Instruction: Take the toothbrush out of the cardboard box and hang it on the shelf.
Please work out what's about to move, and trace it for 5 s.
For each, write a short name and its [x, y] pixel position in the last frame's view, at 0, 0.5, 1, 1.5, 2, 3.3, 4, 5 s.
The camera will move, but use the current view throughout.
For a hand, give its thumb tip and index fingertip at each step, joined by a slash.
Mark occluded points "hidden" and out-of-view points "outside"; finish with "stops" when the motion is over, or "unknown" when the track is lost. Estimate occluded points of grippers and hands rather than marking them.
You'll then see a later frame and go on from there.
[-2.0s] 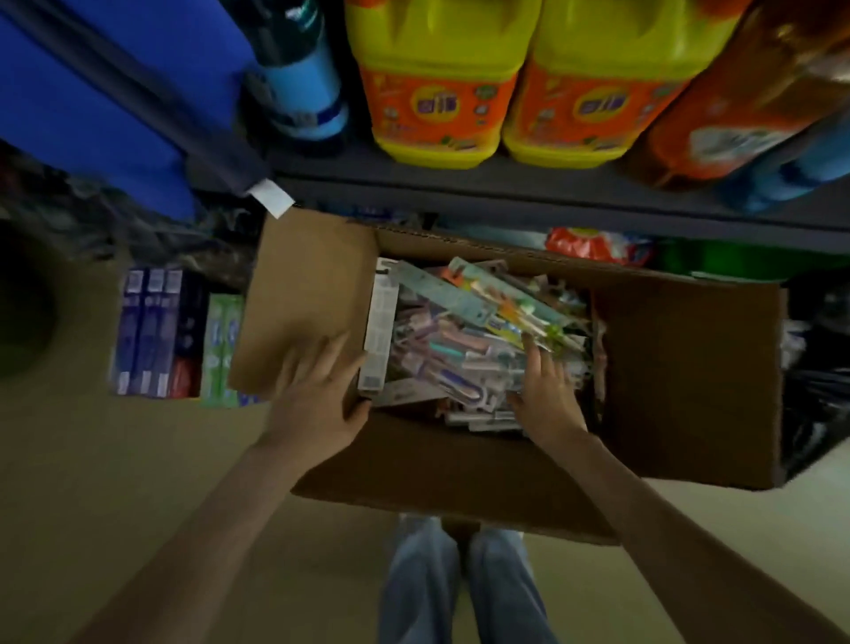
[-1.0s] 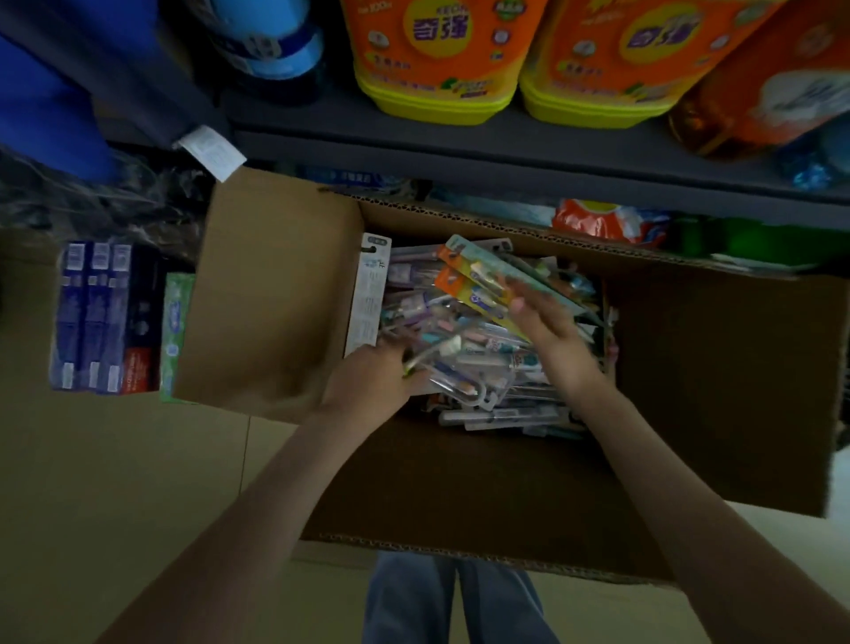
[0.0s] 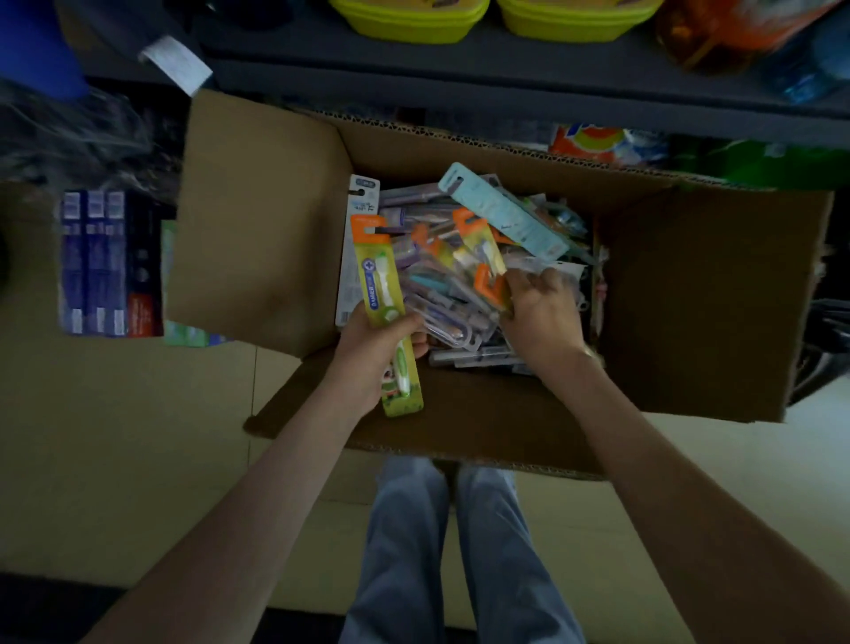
orange toothbrush in yellow pack: [486, 259] [303, 177] hidden hidden hidden hidden hidden hidden
left hand: [424, 317]/[415, 308] [453, 126]/[435, 87] unknown
right hand: [509, 307]/[513, 273] [470, 350]/[486, 170] unknown

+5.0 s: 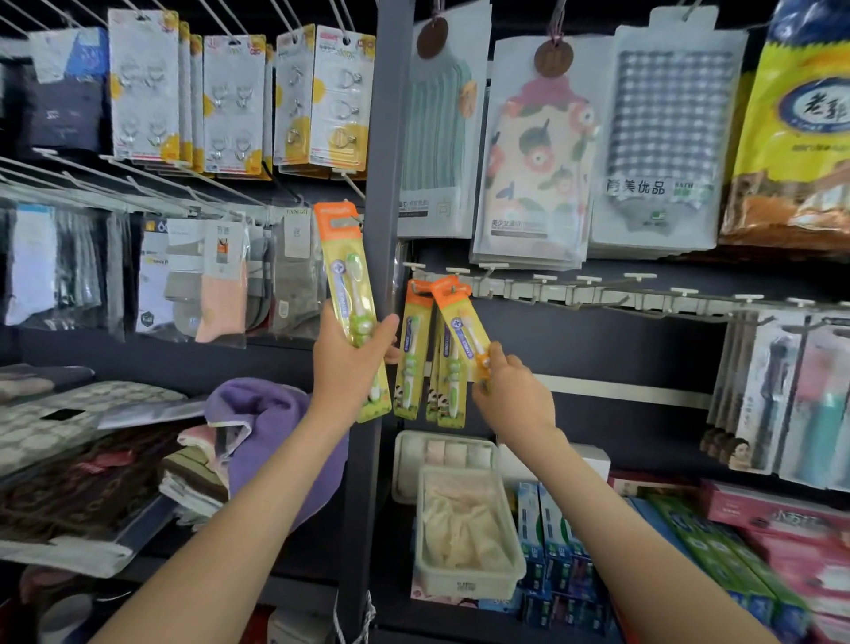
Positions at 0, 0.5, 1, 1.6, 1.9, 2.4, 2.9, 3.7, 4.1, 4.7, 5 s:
green toothbrush in yellow-green pack: [353, 311] [359, 310] [456, 380] [507, 373] [503, 360] [473, 380] stops
orange toothbrush in yellow pack: [470, 339] [450, 354] [438, 349] stops
left hand: [388, 318]/[367, 306] [387, 327]/[355, 299] [479, 412]/[464, 359] [419, 351]/[424, 304] [416, 349]/[418, 317] [415, 348]/[415, 309] outside outside outside outside outside
right hand: [480, 375]/[497, 335] [441, 375]/[469, 355] [450, 357]/[468, 330] [487, 355]/[504, 320] [485, 336]/[513, 314] [476, 366]/[509, 333] outside outside outside outside outside

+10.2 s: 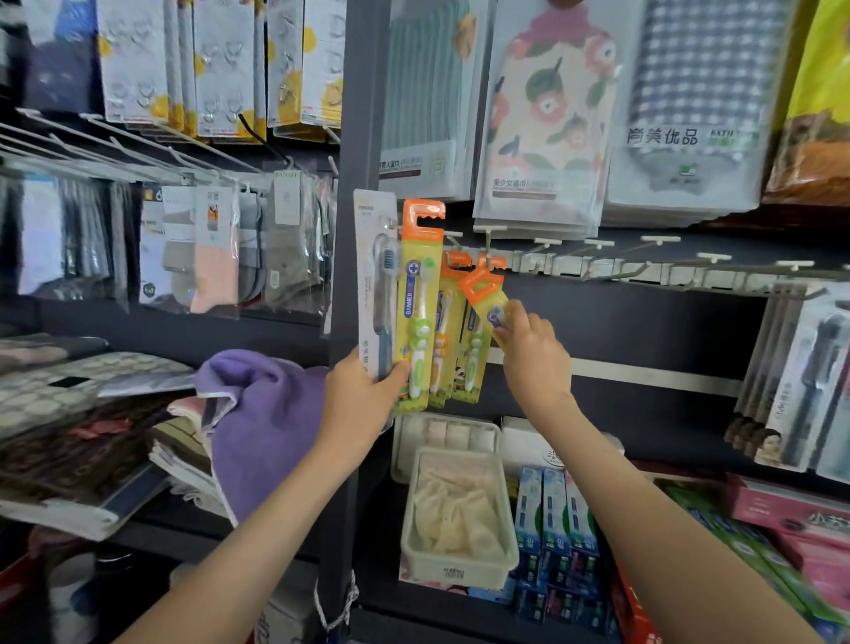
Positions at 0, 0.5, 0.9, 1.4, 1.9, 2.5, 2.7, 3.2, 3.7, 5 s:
blue toothbrush in yellow pack: [502, 325] [481, 340] [473, 343] [461, 348] hidden hidden hidden hidden hidden hidden
green toothbrush in yellow-green pack: [418, 305] [428, 313] [458, 321] [497, 337] [481, 333] [481, 333] [481, 333] [481, 333] [481, 333] hidden
gray toothbrush in white pack: [377, 303] [381, 318] [420, 321] [385, 310] [390, 316] [756, 427] outside outside [821, 380] hidden
left hand: [404, 360]/[400, 360] [415, 369]/[416, 349] [444, 376]/[444, 364] [413, 360]/[418, 341] [415, 369]/[420, 353] [772, 495]/[745, 457] [788, 444]/[749, 388] [808, 421]/[768, 358] [802, 425]/[766, 365] outside
right hand: [500, 343]/[513, 320] [489, 312]/[504, 316] [444, 312]/[454, 296] [494, 324]/[491, 316] [487, 319]/[507, 312] [726, 406]/[783, 348] [849, 411]/outside [834, 377]/outside [798, 365]/[845, 339] outside

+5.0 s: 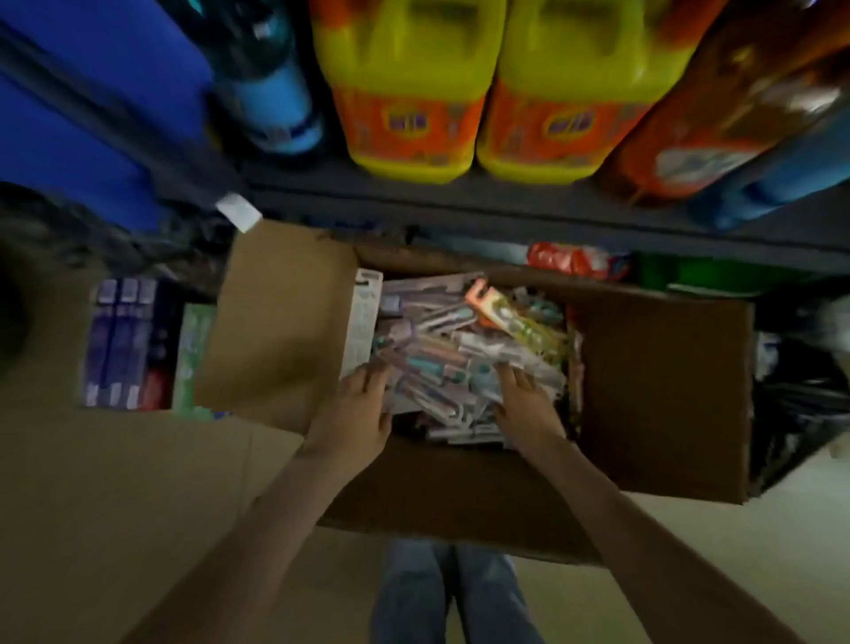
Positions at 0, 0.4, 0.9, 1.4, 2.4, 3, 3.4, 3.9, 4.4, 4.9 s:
green toothbrush in yellow-green pack: [515, 323] [515, 323] [515, 323] [487, 341] [443, 365] [456, 370] hidden hidden hidden hidden
blue toothbrush in yellow pack: hidden hidden hidden hidden [512, 328] [531, 425] hidden hidden hidden hidden
pink toothbrush in yellow pack: hidden hidden hidden hidden [510, 316] [496, 387] hidden hidden hidden hidden
left hand: [392, 398]/[389, 347] [401, 418]/[386, 367] [381, 396]/[368, 350] [434, 380]/[436, 320] [455, 371]/[454, 366] [468, 347]/[524, 371] unknown
right hand: [491, 400]/[500, 357] [483, 380]/[498, 340] [490, 361]/[510, 332] [491, 346]/[506, 337] [532, 340]/[526, 317] [525, 471]/[512, 429] unknown

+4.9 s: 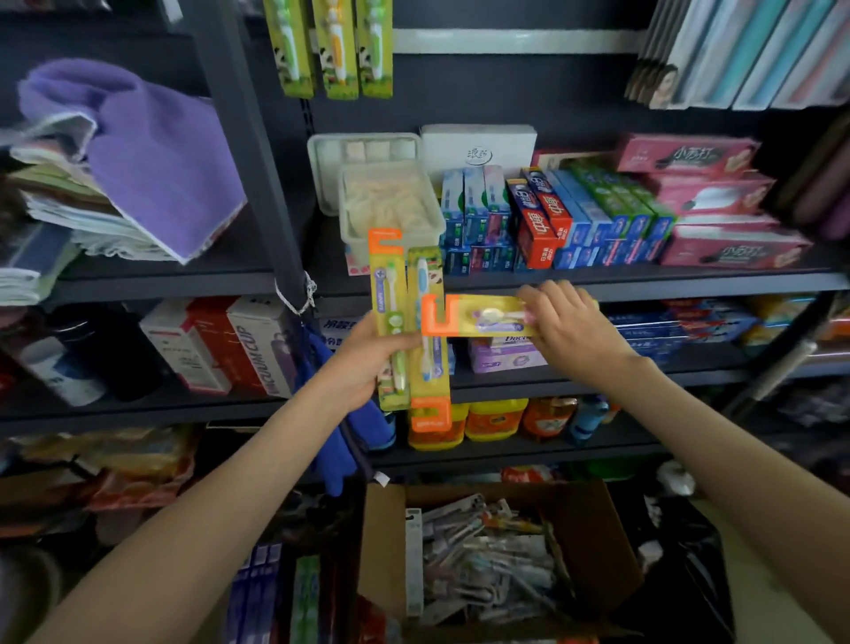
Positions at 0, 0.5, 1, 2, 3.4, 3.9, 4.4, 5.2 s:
green toothbrush in yellow-green pack: [390, 319] [459, 228] [586, 1] [387, 16] outside outside outside outside
blue toothbrush in yellow pack: [428, 340] [505, 249] [647, 22] [448, 49] [276, 105] outside outside outside
pink toothbrush in yellow pack: [505, 316] [568, 196] outside outside outside stops
left hand: [426, 340]/[421, 313] [500, 251]/[490, 218] [644, 19]/outside [445, 46]/outside [265, 79]/[247, 3] outside outside outside
right hand: [529, 330]/[523, 287] [574, 249]/[592, 209] [714, 50]/outside [558, 57]/outside [323, 52]/[257, 3] [400, 68]/[417, 17] outside [307, 17]/outside

